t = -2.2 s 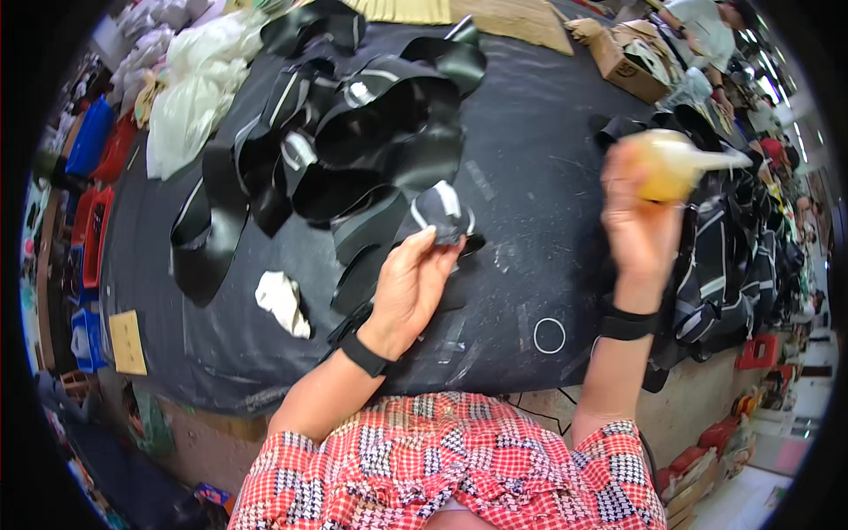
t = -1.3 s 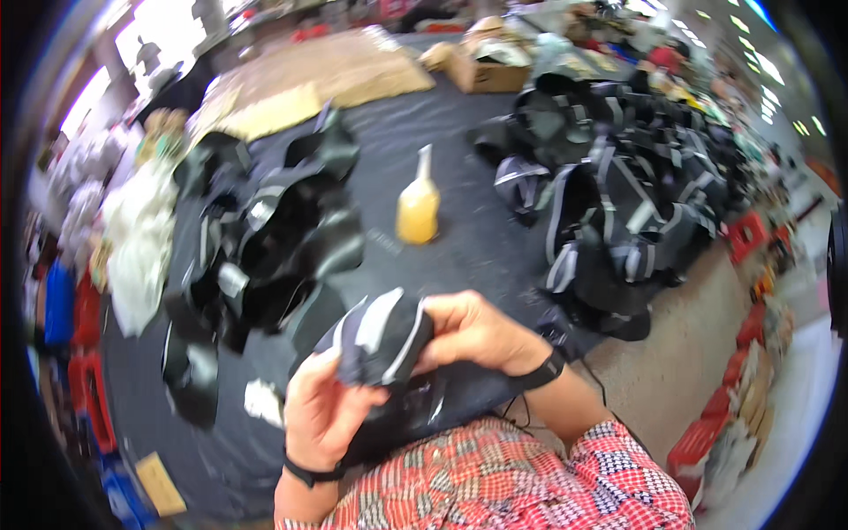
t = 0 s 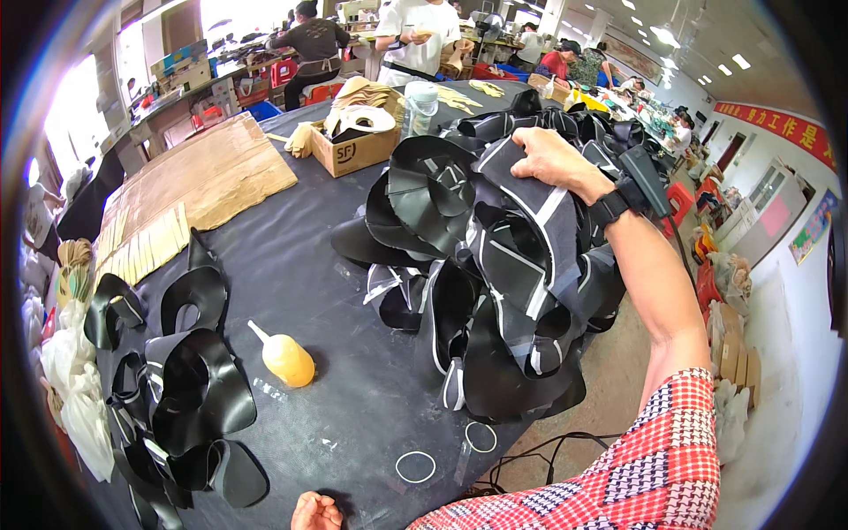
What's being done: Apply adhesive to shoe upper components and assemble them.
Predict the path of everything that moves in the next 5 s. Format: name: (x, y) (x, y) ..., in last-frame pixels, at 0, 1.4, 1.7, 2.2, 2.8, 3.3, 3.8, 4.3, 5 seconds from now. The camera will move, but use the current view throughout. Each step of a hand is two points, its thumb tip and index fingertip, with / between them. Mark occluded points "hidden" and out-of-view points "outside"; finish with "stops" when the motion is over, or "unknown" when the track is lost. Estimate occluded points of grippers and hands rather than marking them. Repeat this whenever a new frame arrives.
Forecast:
yellow glue squeeze bottle: (286, 359) (286, 359) (286, 359) (286, 359) (286, 359) (297, 348) (310, 344) (291, 357) (291, 357)
crumpled white rag: outside outside outside outside (258, 234) (261, 319) (278, 326) (338, 451) (349, 452)
black shoe upper with white tape: (527, 205) (492, 229) hidden hidden hidden hidden hidden hidden hidden
black shoe upper with white tape: (195, 289) (195, 289) (195, 289) (195, 289) (195, 289) (195, 289) (195, 289) (195, 289) (206, 275)
left hand: (311, 504)/(317, 499) (325, 514)/(329, 513) (337, 512)/(350, 515) outside (246, 440)/(231, 421) (314, 352)/(280, 329) (322, 344)/(303, 331) (240, 295)/(229, 269) (196, 276)/(197, 279)
right hand: (518, 172)/(520, 153) (486, 179)/(507, 188) (427, 230)/(432, 217) outside (253, 242)/(264, 216) (257, 331)/(262, 296) (271, 335)/(278, 323) (342, 465)/(338, 445) (347, 459)/(353, 440)

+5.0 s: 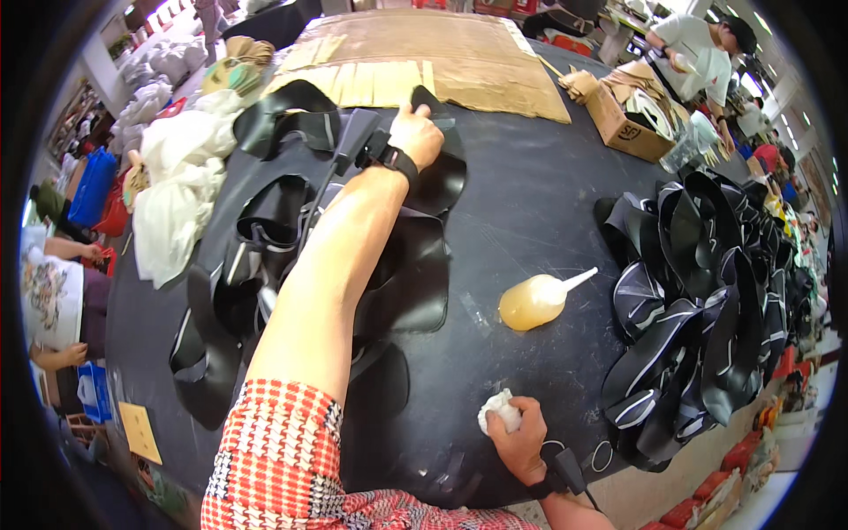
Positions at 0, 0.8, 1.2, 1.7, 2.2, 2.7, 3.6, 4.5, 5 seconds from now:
crumpled white rag: (498, 412) (432, 405) stops
black shoe upper with white tape: (435, 148) (347, 361) (351, 423) (363, 373) (343, 489) (437, 524) (439, 477) (413, 462) (418, 451)
left hand: (430, 144)/(427, 146) (310, 431)/(313, 426) (339, 500)/(332, 467) (329, 379)/(334, 348) (328, 504)/(326, 466) outside/(467, 514) (444, 492)/(447, 483) (416, 486)/(411, 477) (437, 494)/(446, 496)
right hand: (490, 417)/(512, 404) (444, 420)/(442, 399) (399, 403)/(418, 372) (429, 321)/(426, 304) (378, 468)/(396, 482) (504, 518)/(487, 482) (466, 472)/(460, 468) (455, 481)/(455, 466) (470, 479)/(449, 455)

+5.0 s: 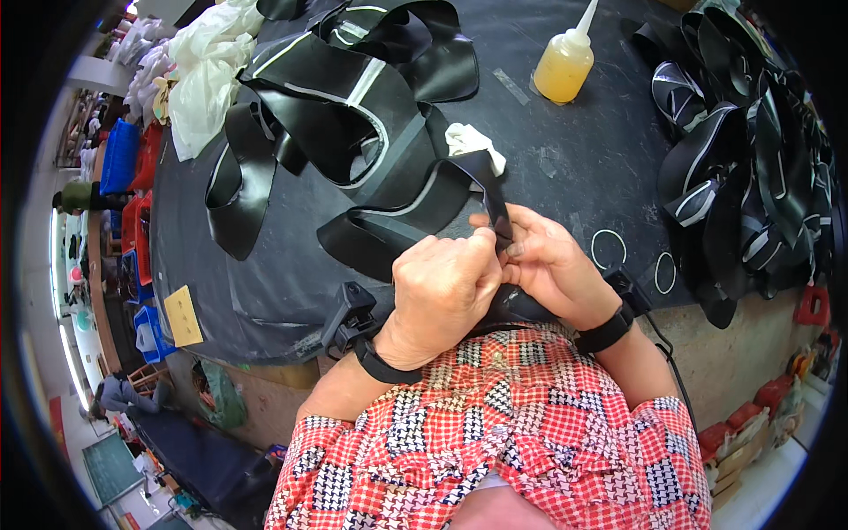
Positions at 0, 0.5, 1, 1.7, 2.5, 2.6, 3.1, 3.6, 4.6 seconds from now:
yellow glue squeeze bottle: (564, 66) (564, 66) (564, 66) (564, 66) (564, 66) (564, 66) (561, 70) (610, 81) (680, 116)
black shoe upper with white tape: (457, 205) (445, 229) (461, 242) (443, 195) (402, 179) (408, 172) (410, 175) (409, 187) (407, 186)
left hand: (479, 250)/(488, 239) (441, 266)/(453, 253) (405, 255)/(410, 246) (488, 220)/(480, 192) (413, 177)/(430, 163) (415, 176)/(427, 161) (428, 188)/(426, 162) (429, 194)/(434, 173) (442, 193)/(436, 166)
right hand: (518, 234)/(494, 216) (483, 251)/(478, 242) (478, 212)/(458, 211) (509, 207)/(509, 172) (508, 172)/(493, 164) (573, 110)/(548, 115) (590, 77)/(544, 62) (647, 83)/(590, 54) (699, 127)/(698, 95)

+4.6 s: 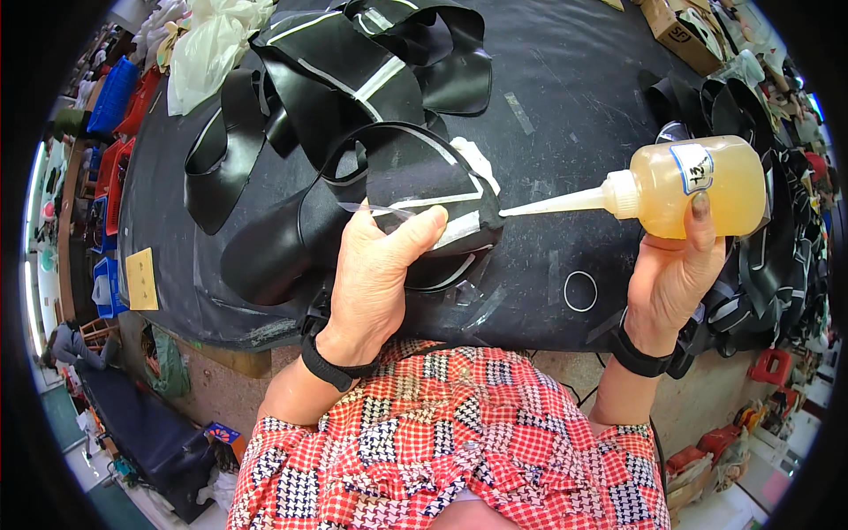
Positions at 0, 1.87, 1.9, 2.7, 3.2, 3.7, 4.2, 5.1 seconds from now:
yellow glue squeeze bottle: (689, 188) (676, 166) (671, 166) (647, 167) (629, 163) (587, 163) (587, 152) (587, 152)
black shoe upper with white tape: (404, 199) (397, 184) (397, 184) (400, 182) (397, 186) (416, 182) (374, 160) outside
left hand: (441, 214)/(437, 183) (444, 201)/(442, 172) (445, 202)/(442, 172) (441, 202)/(435, 174) (442, 205)/(437, 176) (428, 187)/(439, 172) (316, 182)/(349, 127) (351, 136)/(359, 123)
right hand: (704, 203)/(708, 169) (689, 175)/(683, 152) (688, 174)/(682, 151) (669, 172)/(657, 153) (646, 167)/(638, 148) (611, 163)/(587, 145) (422, 256)/(433, 195) unknown

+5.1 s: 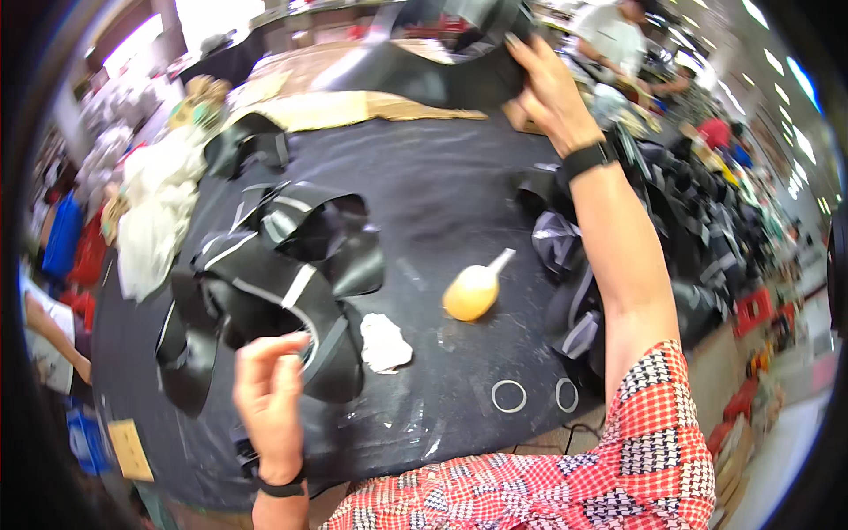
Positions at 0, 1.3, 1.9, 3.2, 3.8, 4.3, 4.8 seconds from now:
black shoe upper with white tape: (444, 60) (466, 182) stops
black shoe upper with white tape: (246, 144) (218, 124) (324, 435) (362, 431) (342, 387) (350, 371) (345, 365)
tan reinforcement strip: hidden (246, 112) (247, 407) (270, 408) (268, 379) (281, 392) (273, 362)
left hand: (291, 357)/(293, 346) (221, 103)/(218, 98) (344, 457)/(333, 427) (358, 467)/(338, 440) (362, 435)/(363, 431) (381, 422)/(379, 411) (388, 424)/(382, 401)
right hand: (512, 40)/(502, 29) (517, 322)/(514, 325) (400, 432)/(375, 397) (386, 440)/(370, 436) (405, 429)/(394, 425) (408, 409)/(398, 408) (395, 400)/(393, 393)

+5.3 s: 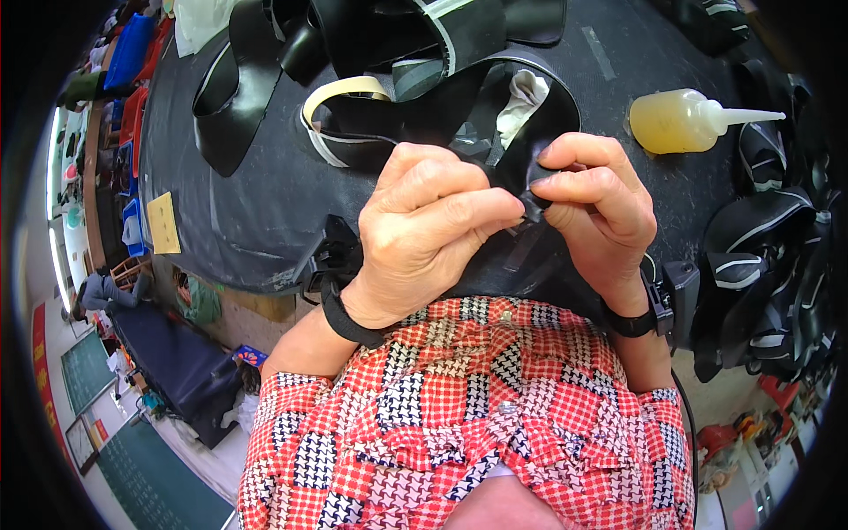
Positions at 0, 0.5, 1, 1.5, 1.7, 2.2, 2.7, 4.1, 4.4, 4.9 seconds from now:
black shoe upper with white tape: (457, 126) (463, 101) (469, 110) (419, 122) (420, 113) (413, 118) (415, 146) (449, 109) (446, 130) (511, 137)
tan reinforcement strip: (338, 90) (345, 96) (348, 98) (366, 87) (374, 77) (365, 82) (330, 116) (421, 277) (444, 294) (471, 274)
left hand: (507, 222)/(509, 205) (508, 209)/(504, 199) (392, 242)/(370, 237) (319, 282)/(323, 282) (307, 251)/(309, 250) (342, 244)/(324, 240) (283, 377)/(291, 380) (416, 182)/(422, 178) (438, 201)/(446, 225) (379, 200)/(395, 219)
right hand: (536, 200)/(543, 187) (537, 181)/(545, 164) (550, 171)/(558, 157) (545, 161)/(546, 149) (544, 160)/(546, 149) (527, 169)/(529, 162) (523, 207)/(519, 198) (526, 115)/(509, 68) (528, 117)/(492, 77) (571, 135)/(532, 95)

